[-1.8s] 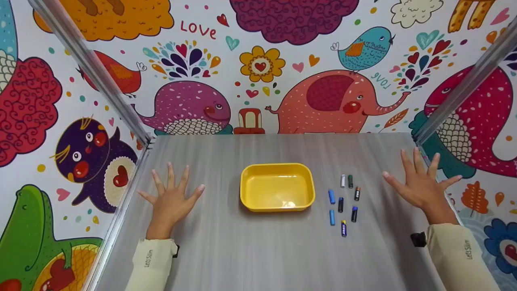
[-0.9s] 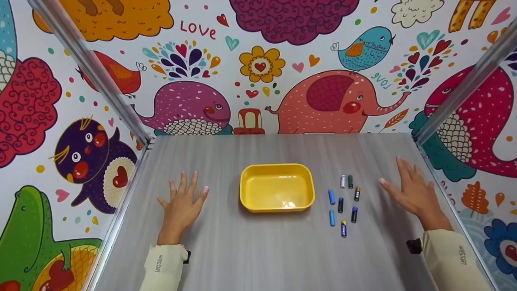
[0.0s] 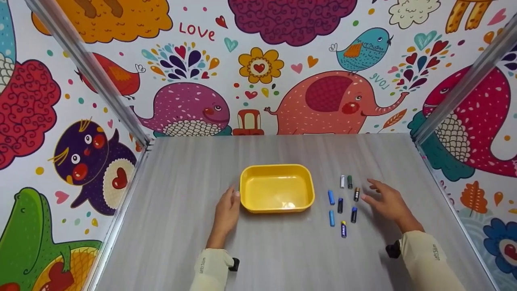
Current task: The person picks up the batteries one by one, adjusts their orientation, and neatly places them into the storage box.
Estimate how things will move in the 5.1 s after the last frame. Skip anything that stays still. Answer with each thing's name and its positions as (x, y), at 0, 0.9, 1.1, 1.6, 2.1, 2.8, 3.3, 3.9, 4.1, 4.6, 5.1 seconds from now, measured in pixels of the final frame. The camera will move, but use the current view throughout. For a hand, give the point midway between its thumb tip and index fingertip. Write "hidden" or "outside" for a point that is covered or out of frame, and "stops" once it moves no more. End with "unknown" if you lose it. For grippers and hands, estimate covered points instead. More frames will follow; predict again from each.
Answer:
black and silver battery: (356, 194) (356, 194) (357, 194) (357, 193) (357, 193) (353, 189) (339, 184) (315, 177) (307, 175) (285, 173) (271, 177)
right hand: (363, 191) (356, 195) (355, 196) (354, 198) (355, 199) (350, 193) (336, 189) (313, 181) (305, 180) (284, 178) (270, 182)

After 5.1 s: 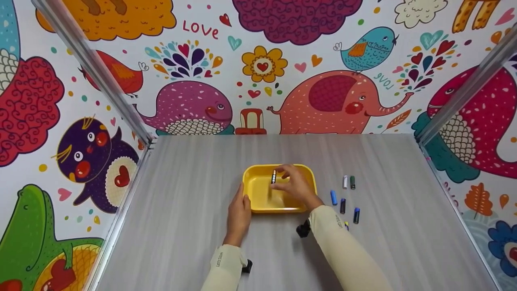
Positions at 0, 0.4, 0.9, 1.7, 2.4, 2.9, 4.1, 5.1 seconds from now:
black and silver battery: (274, 177) (262, 179) (253, 183) (250, 189) stops
right hand: (272, 181) (260, 183) (250, 188) (249, 194) (250, 197) (250, 196) (259, 185) (324, 166)

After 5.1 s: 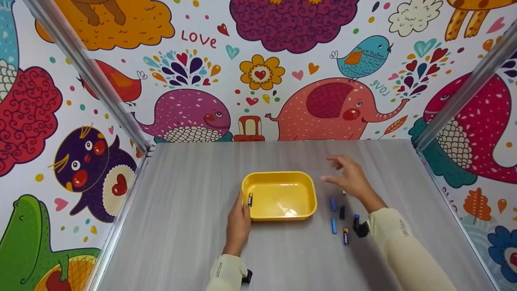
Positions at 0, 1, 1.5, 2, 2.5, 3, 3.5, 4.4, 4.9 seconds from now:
dark green battery: (351, 188) (351, 188) (351, 188) (351, 188) (351, 188) (353, 190) (353, 189) (334, 176) (314, 174)
right hand: (323, 172) (352, 189) (350, 192) (349, 193) (348, 193) (351, 195) (351, 194) (331, 181) (312, 179)

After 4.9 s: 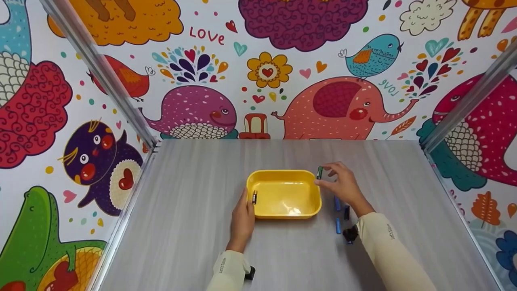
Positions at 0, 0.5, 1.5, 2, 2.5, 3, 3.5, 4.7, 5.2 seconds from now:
dark green battery: (320, 173) (299, 175) (270, 186) (260, 189) (259, 191) (259, 193) stops
right hand: (317, 178) (297, 180) (267, 192) (258, 195) (257, 198) stops

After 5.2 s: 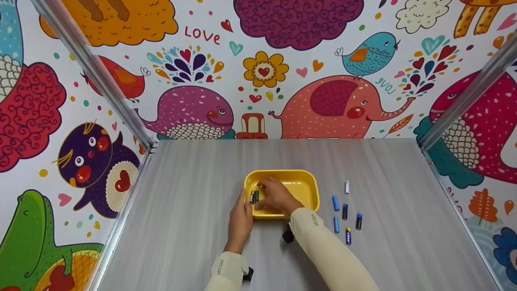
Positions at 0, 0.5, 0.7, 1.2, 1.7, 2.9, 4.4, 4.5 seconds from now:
right hand: (256, 200) (268, 192) (276, 187) (308, 175) (333, 179) (345, 191) stops

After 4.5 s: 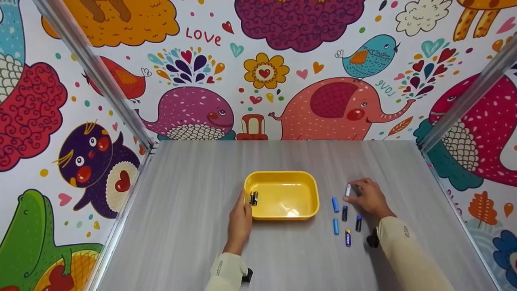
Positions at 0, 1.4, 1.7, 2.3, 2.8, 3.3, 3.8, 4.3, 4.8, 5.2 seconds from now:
white battery: (348, 190) (334, 179) (324, 177) (302, 178) (286, 182) (275, 188) (267, 191) (263, 193) (259, 195) (259, 196)
right hand: (345, 195) (332, 184) (322, 182) (299, 183) (284, 187) (274, 193) (265, 196) (261, 200) (257, 201) (257, 202)

